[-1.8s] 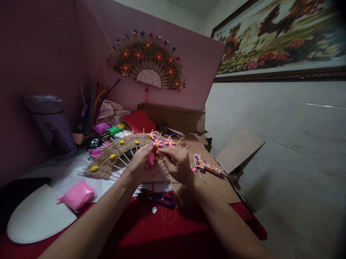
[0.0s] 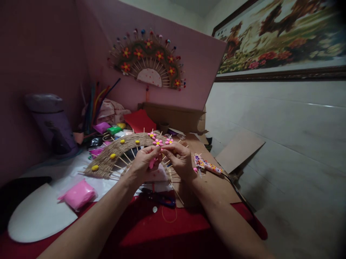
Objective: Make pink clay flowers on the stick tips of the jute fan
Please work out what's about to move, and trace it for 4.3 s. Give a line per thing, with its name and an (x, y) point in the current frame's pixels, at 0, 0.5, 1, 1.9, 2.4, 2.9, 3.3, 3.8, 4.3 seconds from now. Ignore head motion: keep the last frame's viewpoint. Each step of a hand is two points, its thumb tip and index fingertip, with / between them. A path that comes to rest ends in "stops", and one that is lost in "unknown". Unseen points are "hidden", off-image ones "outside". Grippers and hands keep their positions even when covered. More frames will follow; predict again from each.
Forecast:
small pink clay petal: (161, 150) (162, 150) (161, 149) (157, 146) (149, 137) stops
left hand: (162, 147)/(161, 153) (163, 147)/(160, 154) (162, 146)/(160, 153) (160, 146)/(158, 149) (148, 137)/(147, 139) (149, 137)/(145, 140) (149, 137)/(146, 139) (145, 137)/(147, 137) (148, 142)/(148, 139)
right hand: (163, 151)/(161, 148) (162, 151)/(160, 147) (163, 150)/(161, 148) (178, 139)/(173, 138) (181, 139)/(180, 144) (181, 140)/(180, 145) stops

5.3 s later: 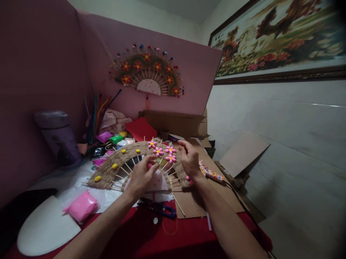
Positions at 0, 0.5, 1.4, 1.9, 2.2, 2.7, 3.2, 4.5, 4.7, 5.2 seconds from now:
pink clay lump: (149, 166) (148, 168) (146, 167) (148, 171) (150, 172) (151, 174) (153, 171) (152, 172) (144, 170) (146, 176)
small pink clay petal: hidden hidden hidden hidden hidden hidden hidden (156, 167) (164, 160) (156, 161)
left hand: (157, 162)/(158, 158) (158, 164)/(158, 163) (155, 160)/(154, 159) (150, 157)/(156, 155) (153, 160)/(156, 156) (155, 159)/(156, 159) (156, 164)/(157, 158) (157, 161)/(156, 159) (150, 158)/(152, 157) (156, 160)/(152, 169)
right hand: (181, 147)/(177, 142) (165, 158)/(161, 153) (156, 178)/(157, 177) (149, 184)/(157, 178) (154, 173)/(155, 161) (156, 171)/(154, 170) (156, 171)/(154, 172) (156, 169)/(156, 172) (165, 159)/(165, 162) (159, 166)/(156, 159)

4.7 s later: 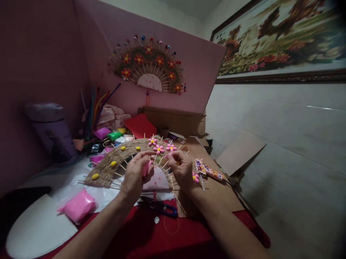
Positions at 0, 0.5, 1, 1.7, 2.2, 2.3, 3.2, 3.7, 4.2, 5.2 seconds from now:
pink clay lump: (146, 168) (148, 174) stops
small pink clay petal: (166, 158) (158, 159) (158, 161) (160, 162) (158, 160) (158, 160) stops
left hand: (152, 155)/(153, 155) (158, 158)/(154, 168) stops
right hand: (167, 157)/(166, 160) (162, 164)/(158, 157) (160, 166)/(157, 158) (162, 165)/(158, 163) (163, 166)/(155, 157) (164, 164)/(156, 156) (159, 165)/(160, 163) stops

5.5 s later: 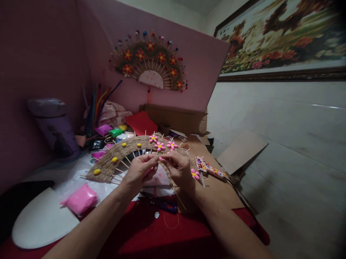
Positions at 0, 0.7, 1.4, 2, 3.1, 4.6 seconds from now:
small pink clay petal: (161, 158) (159, 158) (160, 158) (160, 158) (143, 143) (140, 145)
left hand: (160, 156)/(157, 164) (159, 154)/(157, 163) (160, 155)/(155, 164) (160, 156)/(156, 164) (136, 147)/(137, 156) (134, 149)/(136, 154)
right hand: (162, 161)/(160, 159) (162, 161)/(160, 159) (162, 161)/(159, 159) (161, 161)/(160, 158) (145, 144)/(145, 143) (148, 146)/(146, 147)

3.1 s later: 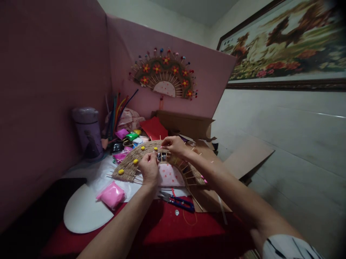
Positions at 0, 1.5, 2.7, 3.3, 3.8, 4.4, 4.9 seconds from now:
right hand: (162, 147)/(162, 147) (164, 149)/(162, 150) (163, 153)/(157, 149) (165, 154)/(158, 149) (162, 150)/(158, 148) (158, 149)/(159, 150) (163, 154)/(157, 149)

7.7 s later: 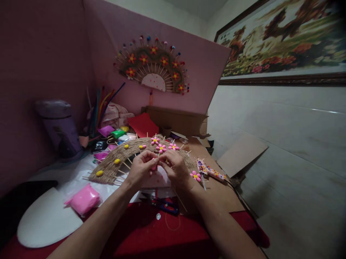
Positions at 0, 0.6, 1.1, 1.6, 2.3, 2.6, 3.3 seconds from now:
pink clay lump: (154, 167) (150, 169) (149, 170) (148, 171) stops
left hand: (160, 158)/(157, 160) (156, 152)/(155, 162) (159, 156)/(155, 165) (160, 158)/(158, 162) (160, 158)/(157, 159) (159, 156)/(158, 160) (156, 155)/(153, 158)
right hand: (159, 161)/(159, 163) (162, 157)/(161, 157) (159, 163)/(156, 159) (161, 162)/(157, 154) (164, 160)/(158, 156) stops

